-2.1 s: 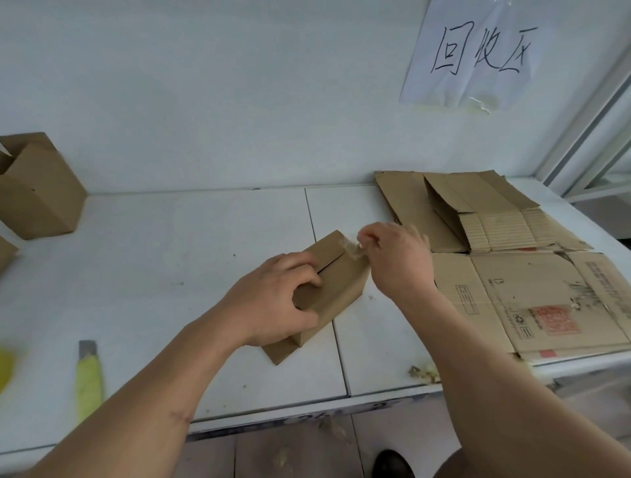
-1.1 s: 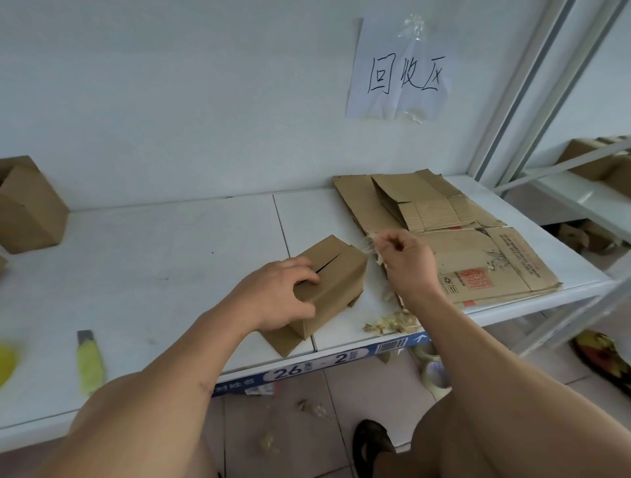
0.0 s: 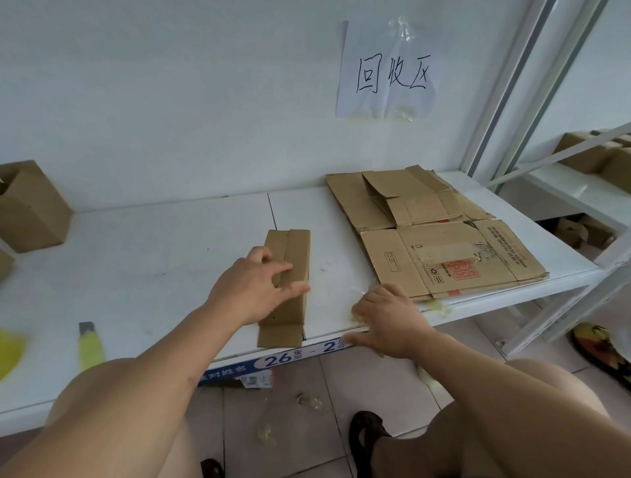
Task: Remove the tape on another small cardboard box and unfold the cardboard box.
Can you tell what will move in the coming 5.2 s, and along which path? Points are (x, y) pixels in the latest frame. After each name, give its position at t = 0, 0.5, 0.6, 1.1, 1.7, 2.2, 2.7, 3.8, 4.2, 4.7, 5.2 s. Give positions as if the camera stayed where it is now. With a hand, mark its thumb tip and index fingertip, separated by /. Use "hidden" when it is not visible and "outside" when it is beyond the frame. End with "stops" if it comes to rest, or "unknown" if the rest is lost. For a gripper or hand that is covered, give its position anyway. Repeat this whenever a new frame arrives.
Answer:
small brown cardboard box: (286, 281) (288, 281) (287, 282) (281, 275) (277, 272) (285, 253) (288, 259) (253, 277) (254, 291) (259, 289) (254, 286)
left hand: (306, 279)/(291, 261) (300, 260)/(282, 237) (298, 251)/(284, 236) (275, 231)/(273, 221) (267, 220)/(256, 223) (266, 256)/(241, 252) (272, 251)/(245, 236) (230, 241)/(238, 246) (220, 258)/(226, 257) (216, 253)/(203, 258) (228, 253)/(189, 247)
right hand: (342, 330)/(353, 309) (308, 287)/(315, 249) (289, 287)/(297, 253) (283, 272)/(292, 258) (284, 253)/(283, 245) (317, 220)/(302, 231) (280, 238)/(289, 238) (248, 257)/(264, 242) (252, 247)/(285, 257) (266, 236)/(280, 260) (268, 245)/(288, 242)

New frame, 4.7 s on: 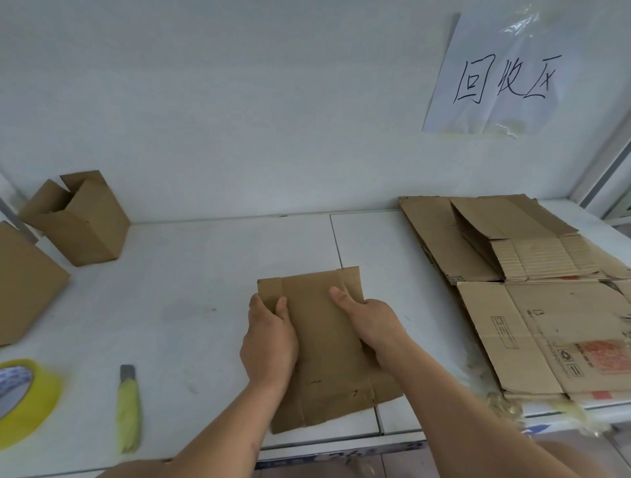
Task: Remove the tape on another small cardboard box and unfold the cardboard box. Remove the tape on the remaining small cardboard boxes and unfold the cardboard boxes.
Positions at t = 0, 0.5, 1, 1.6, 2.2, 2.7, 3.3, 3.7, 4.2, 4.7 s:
small brown cardboard box: (322, 347) (315, 345) (318, 344) (309, 353) (315, 364) (364, 362) (576, 214) (559, 231) (573, 220) (503, 231)
left hand: (275, 297)/(258, 297) (289, 298)/(245, 286) (290, 301)/(256, 283) (308, 299)/(281, 289) (315, 304)/(284, 282) (314, 299)/(263, 291) (453, 201)/(444, 221) (470, 225)/(454, 235) (446, 225)/(431, 234) (211, 289)/(205, 294)
right hand: (337, 284)/(350, 310) (337, 293)/(361, 289) (343, 291)/(367, 289) (321, 327)/(341, 296) (315, 355)/(369, 321) (372, 329)/(393, 332) (547, 213)/(561, 229) (539, 239)/(553, 248) (499, 227)/(496, 227) (273, 266)/(273, 270)

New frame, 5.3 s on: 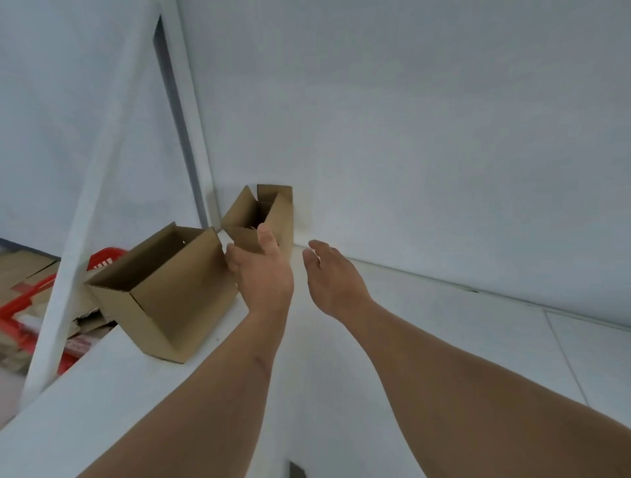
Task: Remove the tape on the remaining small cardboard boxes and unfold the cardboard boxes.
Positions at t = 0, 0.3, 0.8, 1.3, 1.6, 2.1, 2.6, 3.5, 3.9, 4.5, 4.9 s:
small brown cardboard box: (264, 225) (267, 237) (404, 327) (561, 439) (566, 436) (601, 470) outside outside outside outside outside
left hand: (260, 228)/(230, 243) (235, 235)/(245, 245) (412, 334)/(372, 315) (591, 476)/(547, 448) (614, 463)/(559, 428) (607, 443)/(571, 460) outside outside outside outside outside
right hand: (308, 250)/(310, 241) (289, 226)/(288, 225) (498, 342)/(458, 349) outside outside outside outside outside outside outside outside

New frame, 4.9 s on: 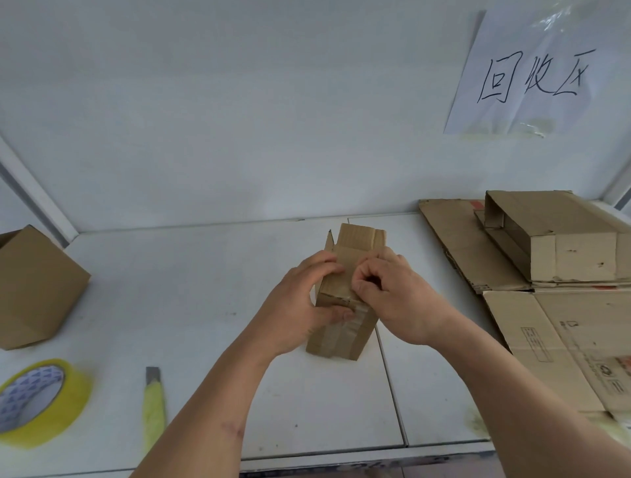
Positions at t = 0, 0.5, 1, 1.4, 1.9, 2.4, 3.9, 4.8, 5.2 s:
small brown cardboard box: (346, 291) (346, 283) (333, 297) (328, 302) (337, 303) (337, 310) (351, 323) (358, 334) (363, 334)
strip of clear tape: (343, 324) (361, 270) (350, 294) (337, 303) (339, 296) (339, 291) (366, 261) (375, 261) (379, 262)
left hand: (357, 312)/(344, 267) (360, 258)/(344, 228) (333, 315)/(350, 255) (313, 302)/(333, 263) (352, 323)/(337, 279) (352, 302)/(312, 257) (356, 327)/(336, 253) (363, 332)/(353, 270) (393, 340)/(354, 267)
right hand: (356, 279)/(357, 293) (381, 240)/(377, 254) (376, 283)/(364, 269) (363, 319)/(341, 294) (353, 297)/(353, 302) (356, 279)/(355, 286) (380, 253)/(376, 257) (365, 257)/(372, 265) (388, 250)/(385, 254)

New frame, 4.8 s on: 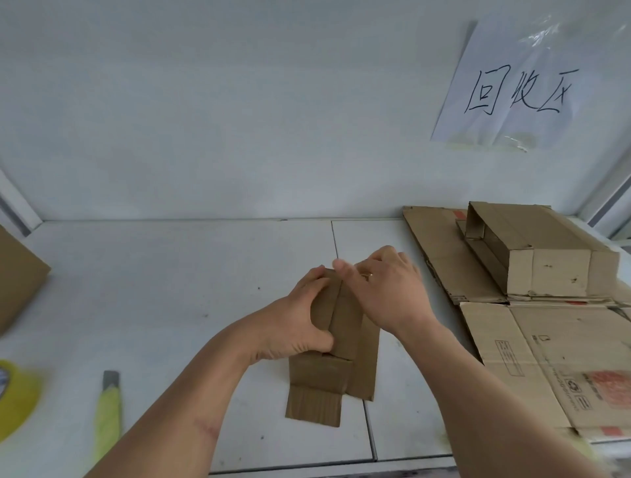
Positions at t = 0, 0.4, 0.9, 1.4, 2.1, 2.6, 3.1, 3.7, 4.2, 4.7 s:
small brown cardboard box: (332, 343) (337, 344) (339, 348) (341, 355) (362, 366) (354, 361) (345, 359) (335, 358) (337, 360) (341, 346)
strip of clear tape: (354, 268) (358, 268) (353, 264) (401, 337) hidden hidden hidden hidden hidden hidden
left hand: (337, 342)/(332, 276) (367, 351)/(332, 272) (368, 356)/(330, 278) (380, 352)/(327, 277) (403, 346)/(334, 288) (371, 301)/(342, 272) (335, 269)/(340, 271) (313, 261)/(319, 265) (301, 246)/(318, 267) (307, 302)/(301, 281)
right hand: (344, 263)/(351, 272) (368, 257)/(364, 261) (365, 260)/(357, 263) (418, 332)/(417, 334) (444, 423)/(445, 411) (373, 364)/(375, 322) (361, 367)/(361, 327) (349, 365)/(351, 314) (364, 350)/(356, 312) (408, 305)/(377, 322)

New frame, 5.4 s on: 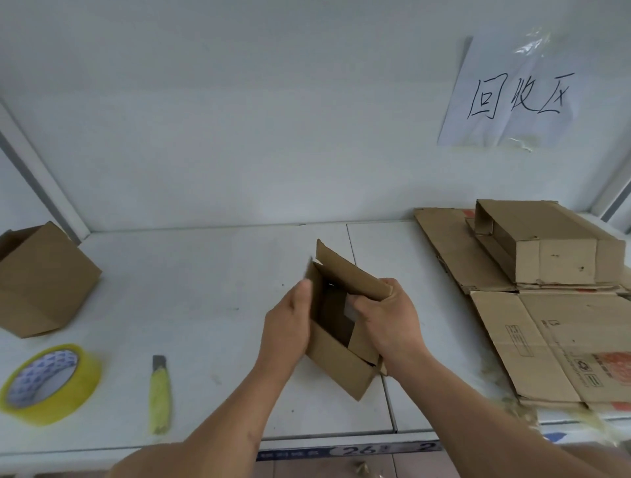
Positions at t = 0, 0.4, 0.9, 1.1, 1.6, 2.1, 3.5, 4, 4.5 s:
small brown cardboard box: (345, 320) (328, 331) (321, 343) (324, 341) (328, 342) (332, 346) (328, 352) stops
left hand: (303, 279)/(316, 295) (267, 275)/(314, 288) (286, 285)/(296, 298) (284, 284)/(296, 297) (275, 284)/(292, 301) (281, 288)/(286, 323) (302, 305)/(299, 281) (335, 299)/(313, 290) (333, 298)/(300, 290)
right hand: (352, 294)/(362, 288) (329, 312)/(323, 286) (337, 293)/(351, 274) (354, 273)/(369, 281) (359, 260)/(345, 288) (360, 269)/(362, 295) (348, 308)/(361, 290) (320, 345)/(348, 314) (338, 354)/(388, 338)

